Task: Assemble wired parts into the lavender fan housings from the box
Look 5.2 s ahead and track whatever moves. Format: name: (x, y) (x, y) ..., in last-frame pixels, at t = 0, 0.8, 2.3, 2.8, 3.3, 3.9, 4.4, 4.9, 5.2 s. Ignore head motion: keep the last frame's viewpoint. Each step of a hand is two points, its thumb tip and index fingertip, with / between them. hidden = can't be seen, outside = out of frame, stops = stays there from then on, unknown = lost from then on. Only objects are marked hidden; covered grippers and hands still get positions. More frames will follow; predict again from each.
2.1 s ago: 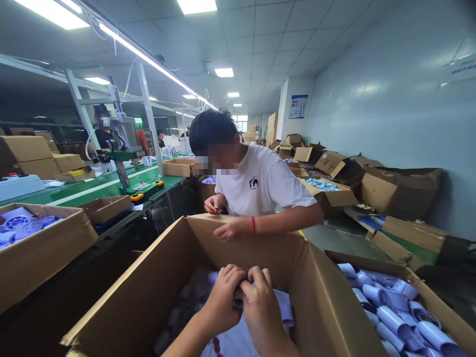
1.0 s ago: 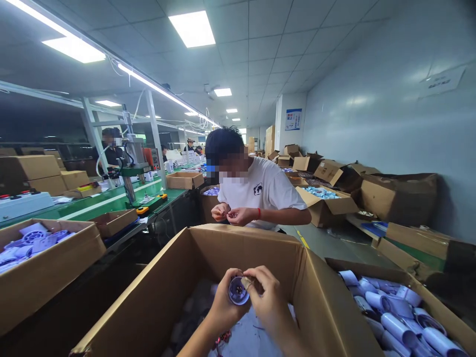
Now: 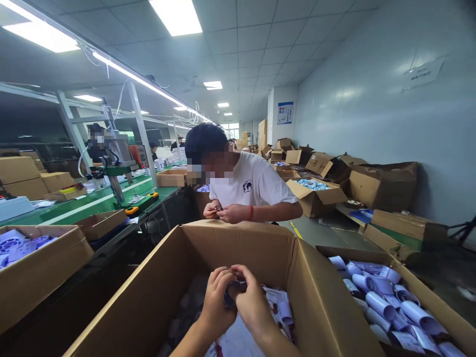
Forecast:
lavender fan housing: (233, 294) (236, 283) hidden hidden hidden hidden hidden hidden hidden
lavender fan housing: hidden hidden hidden hidden hidden (228, 301) (224, 300) (219, 291) (217, 271)
small motor with red wire: hidden hidden hidden hidden (236, 290) (251, 261) (253, 269) (259, 265) (256, 261)
left hand: (231, 298)/(238, 282) (237, 291)/(234, 267) (235, 326)/(241, 322) unknown
right hand: (232, 291)/(227, 269) (241, 281)/(237, 264) (276, 310)/(278, 309) unknown

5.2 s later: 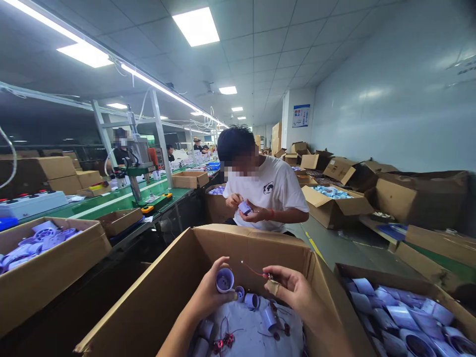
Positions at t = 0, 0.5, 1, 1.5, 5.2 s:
lavender fan housing: (225, 281) (228, 281) (237, 287) (245, 297) hidden
small motor with red wire: (268, 277) (254, 295) (253, 290) (245, 300) hidden
left hand: (234, 297)/(229, 259) (234, 289)/(232, 267) (239, 295)/(239, 270) (240, 295)/(245, 285) outside/(244, 334)
right hand: (265, 286)/(261, 274) (247, 305)/(243, 293) (249, 301)/(242, 286) (251, 301)/(241, 300) (252, 348)/(255, 346)

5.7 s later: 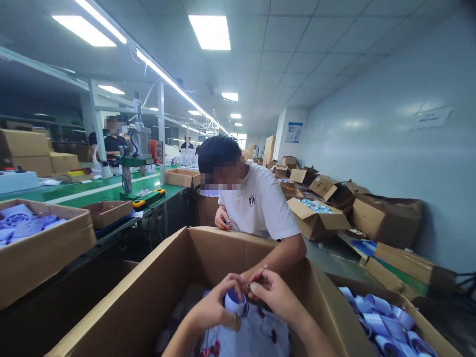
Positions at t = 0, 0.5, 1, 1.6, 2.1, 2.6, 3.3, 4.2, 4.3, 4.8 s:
lavender fan housing: (234, 302) (233, 302) (227, 290) (228, 283) (229, 281) (233, 283) (245, 297) stops
small motor with red wire: (257, 282) (260, 282) (259, 276) (276, 286) (262, 296) (259, 298) (249, 297) (246, 299) hidden hidden
left hand: (239, 326)/(242, 303) (235, 322)/(245, 273) (228, 300)/(236, 260) (232, 298)/(231, 270) (237, 292)/(230, 271) (234, 294)/(232, 271) (242, 292)/(246, 282) (245, 293)/(248, 284) stops
right hand: (249, 285)/(250, 283) (252, 286)/(248, 279) (255, 278)/(252, 271) (273, 294)/(264, 282) (265, 307)/(250, 290) (265, 311)/(246, 293) (256, 302)/(245, 293) (254, 305)/(241, 296) (251, 304)/(239, 299) (251, 299)/(252, 282)

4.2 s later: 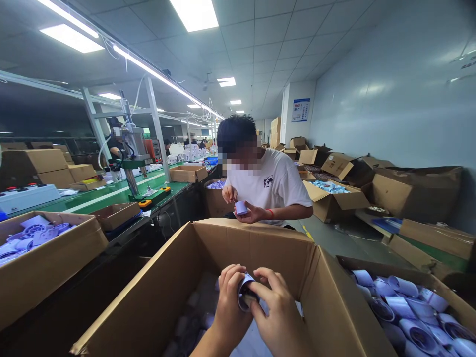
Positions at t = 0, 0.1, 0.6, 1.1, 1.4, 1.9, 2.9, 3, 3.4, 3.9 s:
left hand: (245, 287)/(247, 278) (245, 288)/(246, 278) (248, 287)/(247, 279) (242, 290)/(244, 282) (244, 290)/(244, 277) (251, 294)/(246, 280) (248, 302)/(251, 274) (250, 301)/(251, 276) (251, 286)/(249, 275) (248, 295)/(239, 284)
right hand: (256, 299)/(242, 290) (253, 297)/(240, 293) (252, 293)/(252, 276) (243, 302)/(240, 280) (244, 295)/(243, 275) (244, 288)/(242, 273) (252, 308)/(243, 267) (253, 305)/(243, 269) (255, 301)/(242, 269) (262, 306)/(238, 273)

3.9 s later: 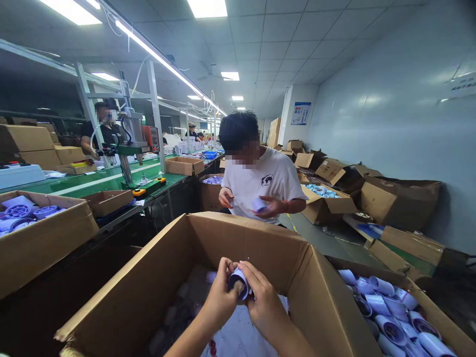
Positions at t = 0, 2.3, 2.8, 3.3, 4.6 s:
small motor with red wire: hidden hidden hidden (241, 286) (253, 275)
left hand: (241, 287)/(233, 277) outside outside (240, 294)/(234, 278) (218, 273)/(236, 250)
right hand: (253, 299)/(233, 266) (252, 302)/(253, 297) (236, 291)/(237, 289) (233, 285)/(235, 287) (246, 283)/(248, 274)

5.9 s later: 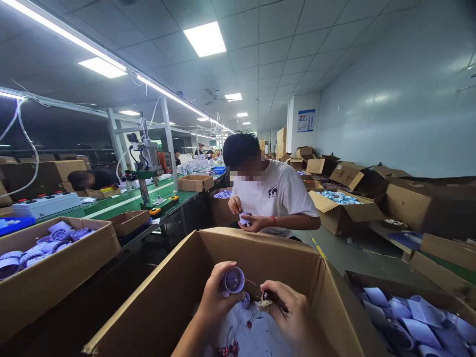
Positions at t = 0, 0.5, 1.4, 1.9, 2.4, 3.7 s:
lavender fan housing: (233, 281) (237, 282) (242, 290) (252, 285) (256, 284) (256, 288)
small motor with red wire: (266, 297) (262, 301) (262, 297) (257, 291) (260, 293) (256, 288)
left hand: (243, 295)/(235, 267) (246, 297)/(243, 268) (236, 296)/(242, 278) (240, 272)/(247, 268) (247, 274)/(254, 271) (243, 268)/(244, 264)
right hand: (264, 301)/(257, 293) (268, 310)/(251, 300) (270, 305)/(251, 290) (268, 296)/(256, 291) (264, 292)/(254, 290) (253, 301)/(253, 273)

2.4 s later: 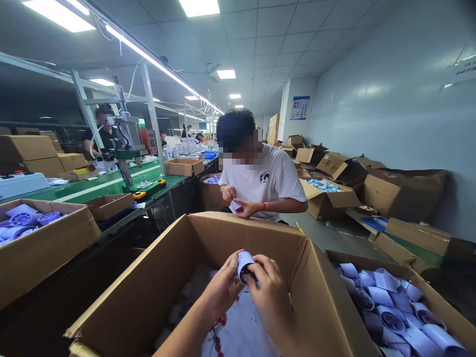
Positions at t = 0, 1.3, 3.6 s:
left hand: (238, 256)/(244, 253) (234, 251)/(235, 247) (228, 336)/(232, 336)
right hand: (253, 273)/(244, 271) (242, 281)/(243, 255) (273, 299)/(273, 299)

